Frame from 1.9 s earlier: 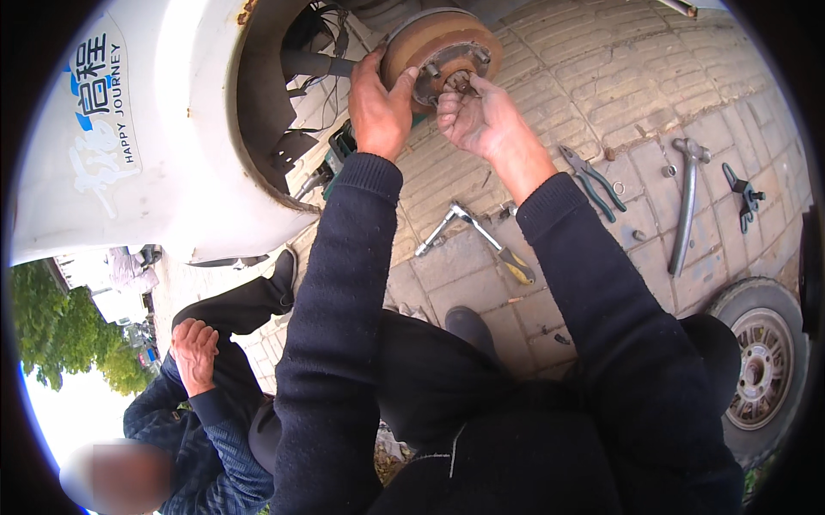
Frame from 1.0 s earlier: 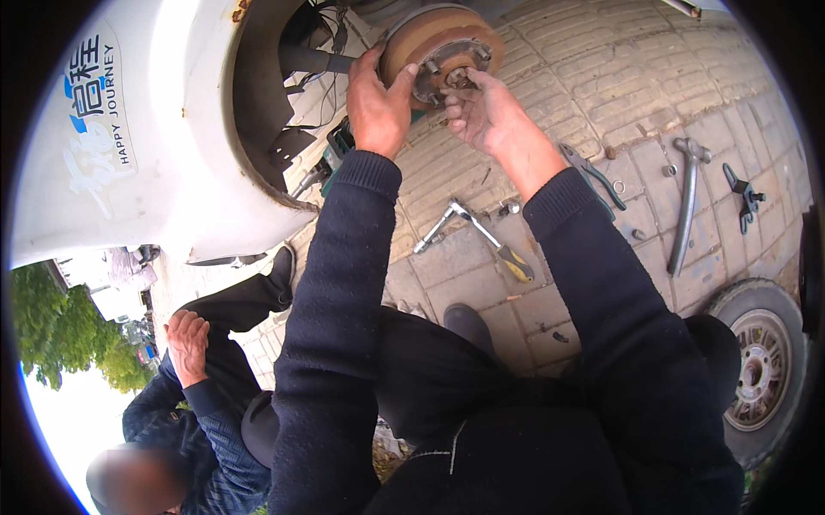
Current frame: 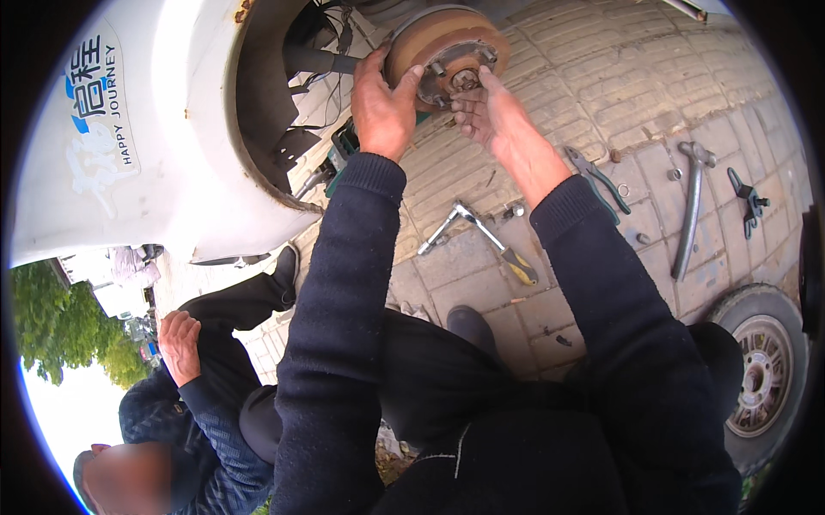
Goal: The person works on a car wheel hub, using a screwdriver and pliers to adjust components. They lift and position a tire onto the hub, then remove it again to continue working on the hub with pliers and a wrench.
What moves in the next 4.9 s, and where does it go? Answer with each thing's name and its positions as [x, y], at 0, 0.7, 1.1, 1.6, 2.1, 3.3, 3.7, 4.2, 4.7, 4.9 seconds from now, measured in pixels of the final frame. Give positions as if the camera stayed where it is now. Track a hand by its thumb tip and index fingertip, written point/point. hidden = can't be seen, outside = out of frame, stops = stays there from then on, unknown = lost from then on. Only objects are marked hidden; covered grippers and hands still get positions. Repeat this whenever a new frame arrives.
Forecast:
castellated axle nut: [465, 80] [466, 80] [466, 81] [466, 82] [467, 82] [466, 83] [465, 81] [467, 82] [474, 82] [501, 133]
right hand: [469, 72]/[455, 96] [501, 75]/[496, 81] [494, 68]/[476, 78] [488, 54]/[466, 59] [501, 55]/[493, 63] [464, 87]/[483, 76] [488, 58]/[476, 66] [478, 77]/[483, 80] [466, 91]/[490, 81] [490, 140]/[504, 127]

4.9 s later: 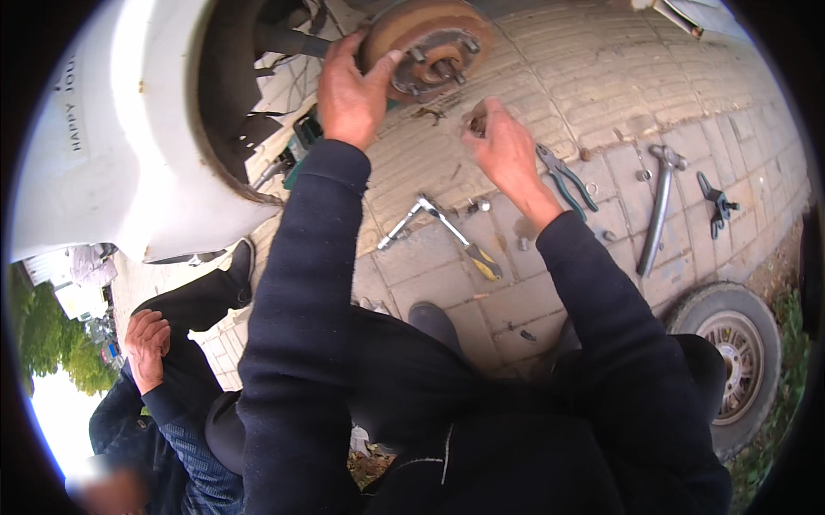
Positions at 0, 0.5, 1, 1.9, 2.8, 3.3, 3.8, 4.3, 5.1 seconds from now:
castellated axle nut: [477, 126] [524, 226] [529, 231] stops
metal ring washer: [592, 188] [592, 188] [594, 183] [423, 162] [333, 146] [437, 76] [436, 67] [438, 70] hidden
long offset ring wrench: hidden [538, 211] [538, 211] [538, 211] [538, 211] [538, 211] [538, 211] [538, 211] [518, 187]
left hand: [398, 55]/[365, 29] [389, 51]/[351, 32] [385, 50]/[346, 31] [485, 171]/[466, 116] [422, 166]/[418, 111] [433, 179]/[424, 134] [420, 197]/[422, 166] [421, 205]/[425, 177] [420, 224]/[427, 196]
right hand: [461, 132]/[477, 120] [529, 229]/[528, 219] [594, 197]/[593, 180] [503, 142]/[495, 134] [429, 150]/[436, 108] [445, 81]/[467, 75] [434, 69]/[462, 68] [436, 73]/[457, 68] [509, 175]/[520, 160]

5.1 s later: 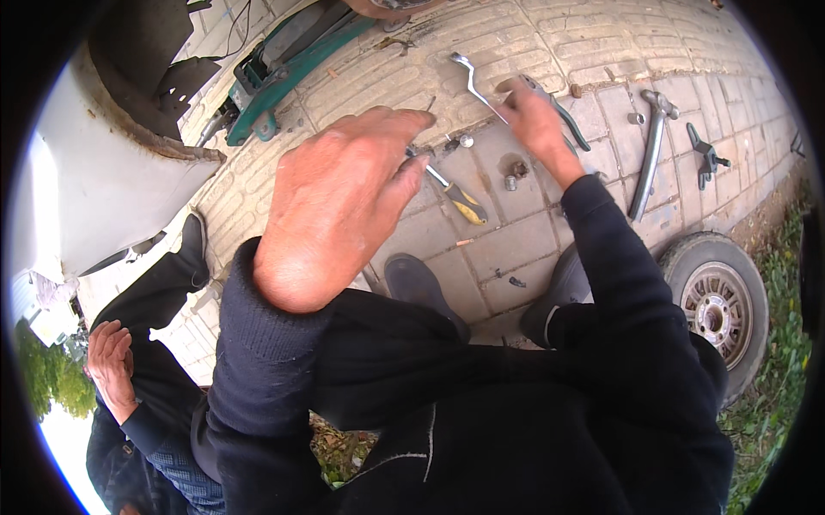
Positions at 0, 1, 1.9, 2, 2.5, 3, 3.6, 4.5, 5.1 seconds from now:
castellated axle nut: [518, 169] hidden outside outside outside outside outside outside outside
long offset ring wrench: [504, 121] [519, 133] hidden hidden hidden hidden hidden [480, 123] [480, 123]
left hand: [410, 162]/[418, 125] [463, 226]/[480, 187] [458, 246]/[473, 223] [455, 242]/[471, 216] [451, 240]/[469, 220] [451, 245]/[465, 218] [449, 247]/[463, 223] [454, 251]/[459, 231] [453, 249]/[458, 233]
right hand: [491, 109]/[502, 93] [523, 147]/[527, 130] outside outside outside outside outside outside outside

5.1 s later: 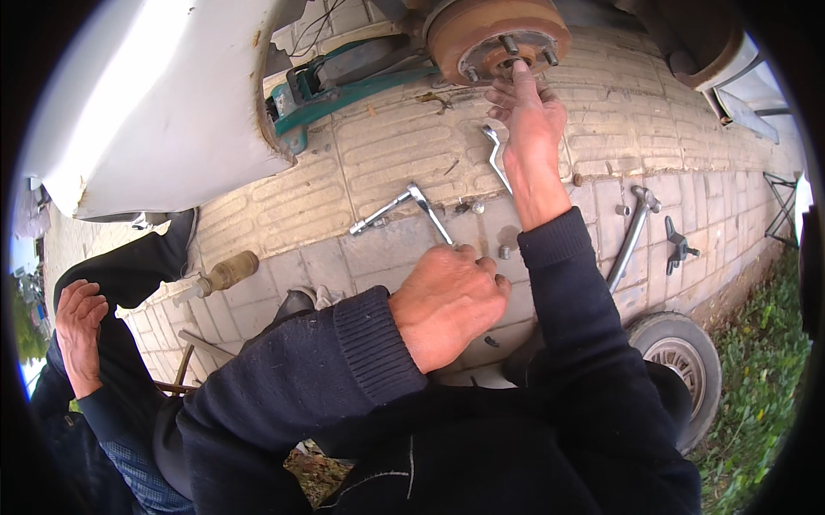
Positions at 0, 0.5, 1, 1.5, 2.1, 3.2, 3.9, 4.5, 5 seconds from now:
right hand: [520, 63]/[511, 75] [533, 65]/[513, 72] [509, 65]/[526, 76] [546, 65]/[513, 83] [518, 64]/[519, 80] [533, 66]/[528, 81] [525, 80]/[483, 94] [547, 78]/[514, 93] [507, 65]/[520, 74]

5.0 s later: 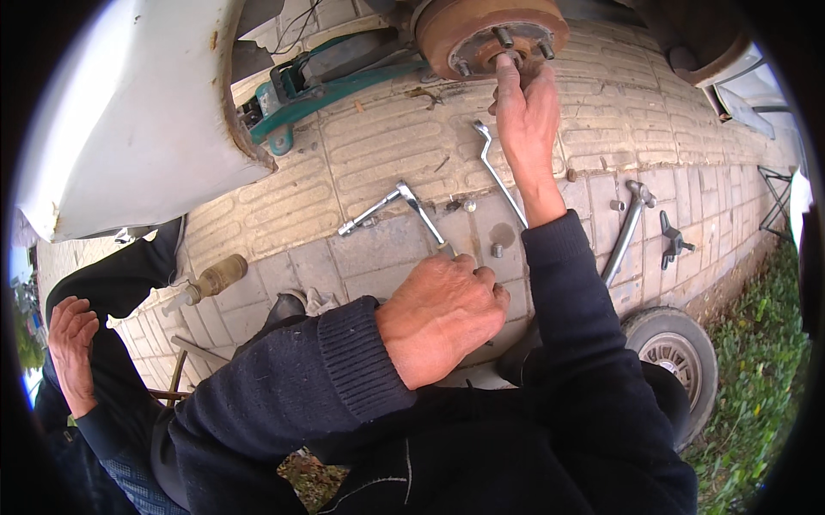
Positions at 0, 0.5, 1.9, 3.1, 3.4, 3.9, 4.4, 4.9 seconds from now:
long offset ring wrench: [511, 198] [511, 198] [633, 174] [671, 90] [652, 93] [628, 100] [625, 91] [631, 90]
left hand: [457, 316]/[479, 292] [462, 318]/[480, 300] [463, 64]/[400, 24] outside outside outside outside outside
right hand: [500, 59]/[514, 67] [508, 65]/[501, 96] [648, 187]/[660, 187] [675, 89]/[681, 63] [670, 94]/[675, 68] [645, 108]/[656, 103] [651, 99]/[667, 98] [646, 96]/[672, 100]

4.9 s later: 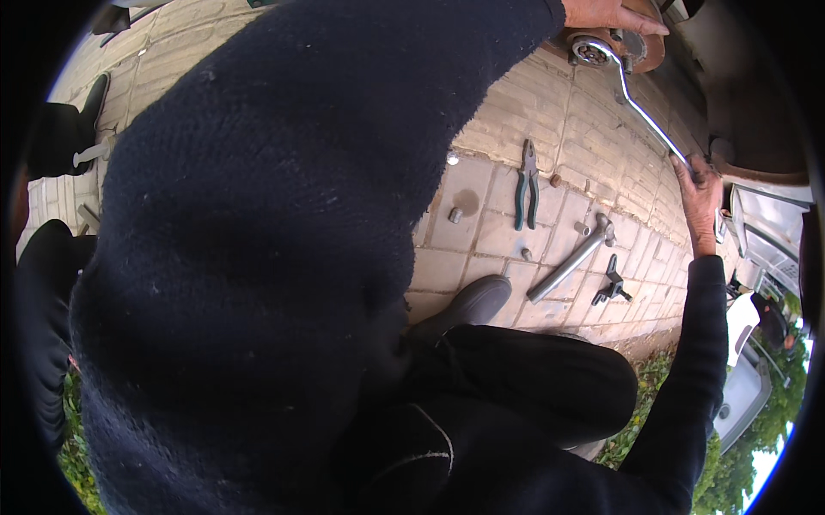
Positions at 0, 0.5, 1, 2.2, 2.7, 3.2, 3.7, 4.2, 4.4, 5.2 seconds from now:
castellated axle nut: [589, 51] [590, 47] [590, 47] [560, 51] [585, 46] [585, 46] [585, 52] [562, 52] [561, 51] [588, 48]
long offset ring wrench: [668, 143] [659, 185] [712, 154] [564, 126] [569, 171] [674, 154] [695, 143] [570, 113] [581, 115] [676, 160]
left hand: [659, 27]/outside [659, 31]/outside [657, 29]/outside [630, 4]/outside [641, 21]/outside stops
right hand: [670, 155]/[687, 173] [657, 194]/[675, 205] [730, 177]/[753, 185] [560, 138]/[557, 146] [556, 171]/[570, 179] [662, 153]/[687, 166] [678, 137]/[699, 142] [563, 117]/[555, 130] [570, 116]/[570, 133] [663, 158]/[686, 168]

